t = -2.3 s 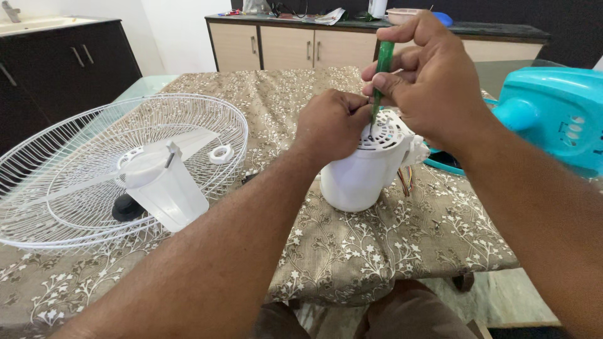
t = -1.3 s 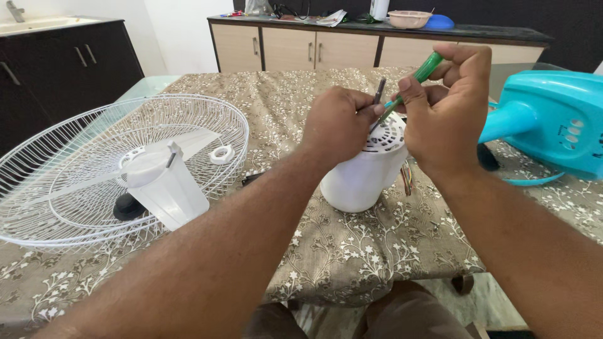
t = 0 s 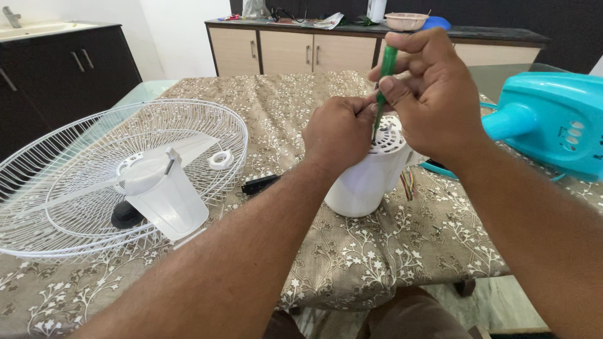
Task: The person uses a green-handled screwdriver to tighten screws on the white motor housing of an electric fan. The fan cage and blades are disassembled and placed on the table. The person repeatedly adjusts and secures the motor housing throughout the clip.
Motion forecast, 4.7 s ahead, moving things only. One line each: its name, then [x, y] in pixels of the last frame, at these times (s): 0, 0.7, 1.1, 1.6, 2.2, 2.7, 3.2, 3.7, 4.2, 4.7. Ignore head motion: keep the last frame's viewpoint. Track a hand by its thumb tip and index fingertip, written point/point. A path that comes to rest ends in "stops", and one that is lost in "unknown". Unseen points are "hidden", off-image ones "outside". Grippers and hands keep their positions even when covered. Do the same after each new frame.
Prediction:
right hand: [384, 85]/[396, 48] [384, 80]/[391, 47] [375, 75]/[408, 46] [371, 86]/[370, 46] [375, 84]/[398, 36] [387, 82]/[387, 41] [383, 74]/[383, 42] [380, 75]/[397, 50] [380, 72]/[398, 48] [367, 81]/[392, 56]

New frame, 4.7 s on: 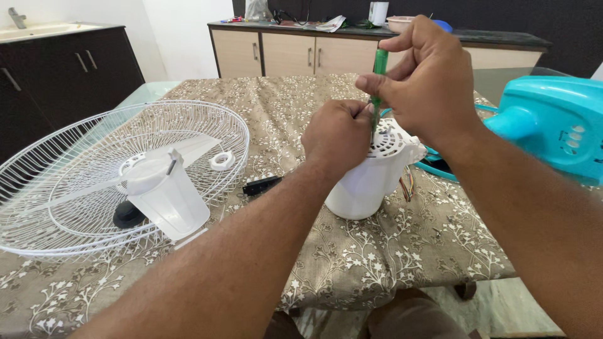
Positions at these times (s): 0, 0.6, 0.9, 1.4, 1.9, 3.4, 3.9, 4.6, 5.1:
right hand: [367, 83]/[393, 58] [369, 68]/[372, 47] [374, 67]/[399, 51] [372, 73]/[372, 47] [378, 79]/[374, 51] [368, 74]/[390, 48] [380, 78]/[367, 48] [370, 72]/[372, 48] [381, 67]/[402, 50]

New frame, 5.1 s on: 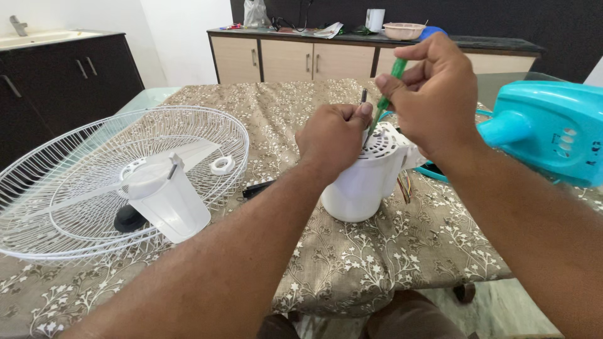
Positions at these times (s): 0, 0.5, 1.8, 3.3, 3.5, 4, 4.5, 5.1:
green-handled screwdriver: [385, 100] [461, 131] [438, 150] [426, 126] [454, 145] [458, 173] [463, 212] [463, 212]
left hand: [369, 108]/[369, 130] [387, 110]/[388, 132] [380, 100]/[391, 116] [385, 107]/[391, 124] [386, 110]/[390, 130] [384, 109]/[391, 133] [384, 105]/[387, 128] [385, 110]/[389, 131]
right hand: [379, 75]/[399, 58] [469, 105]/[469, 94] [404, 133]/[408, 138] [402, 124]/[403, 121] [438, 140]/[441, 146] [446, 159]/[449, 164] [394, 150]/[396, 147] [409, 141]/[414, 147]

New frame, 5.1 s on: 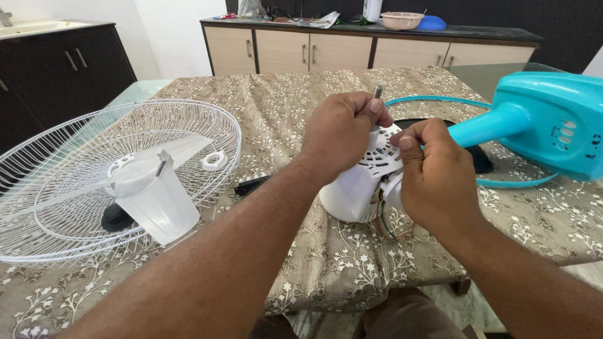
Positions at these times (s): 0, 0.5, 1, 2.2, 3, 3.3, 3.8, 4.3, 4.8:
right hand: [403, 135]/[409, 142] [446, 120]/[438, 124] [434, 179]/[413, 198] [444, 129]/[435, 125] [409, 106]/[401, 109] [400, 127]/[399, 123] [393, 145]/[388, 138] [392, 150]/[387, 142] [385, 152]/[381, 141]

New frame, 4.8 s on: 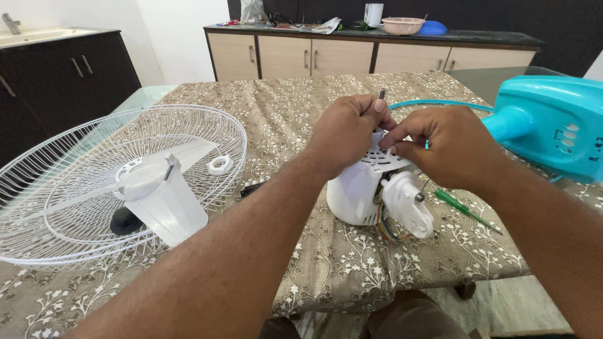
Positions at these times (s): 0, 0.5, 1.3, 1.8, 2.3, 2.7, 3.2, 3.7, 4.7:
green-handled screwdriver: [466, 210] [466, 210] [466, 210] [461, 165] [411, 87] [398, 89] [382, 88] [392, 90] [383, 101]
right hand: [389, 154]/[386, 143] [391, 153]/[385, 144] [453, 151]/[449, 146] [453, 172]/[463, 171] [410, 73]/[413, 66] [399, 79]/[402, 70] [382, 90]/[385, 48] [380, 69]/[394, 53] [380, 78]/[391, 58]

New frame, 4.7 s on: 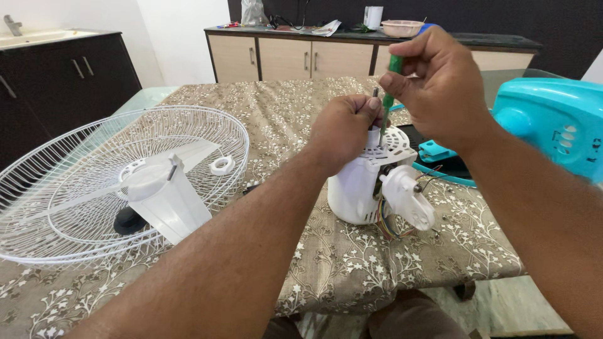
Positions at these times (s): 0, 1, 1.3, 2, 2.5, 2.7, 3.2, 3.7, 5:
green-handled screwdriver: [389, 98] [397, 98] [399, 98] [396, 98] [392, 98] [399, 98] [394, 99] [393, 96] [401, 101]
right hand: [383, 78]/[394, 59] [386, 78]/[411, 59] [396, 82]/[408, 50] [388, 78]/[409, 56] [388, 75]/[400, 56] [390, 76]/[419, 62] [383, 77]/[406, 57] [392, 83]/[405, 50] [395, 79]/[419, 57]

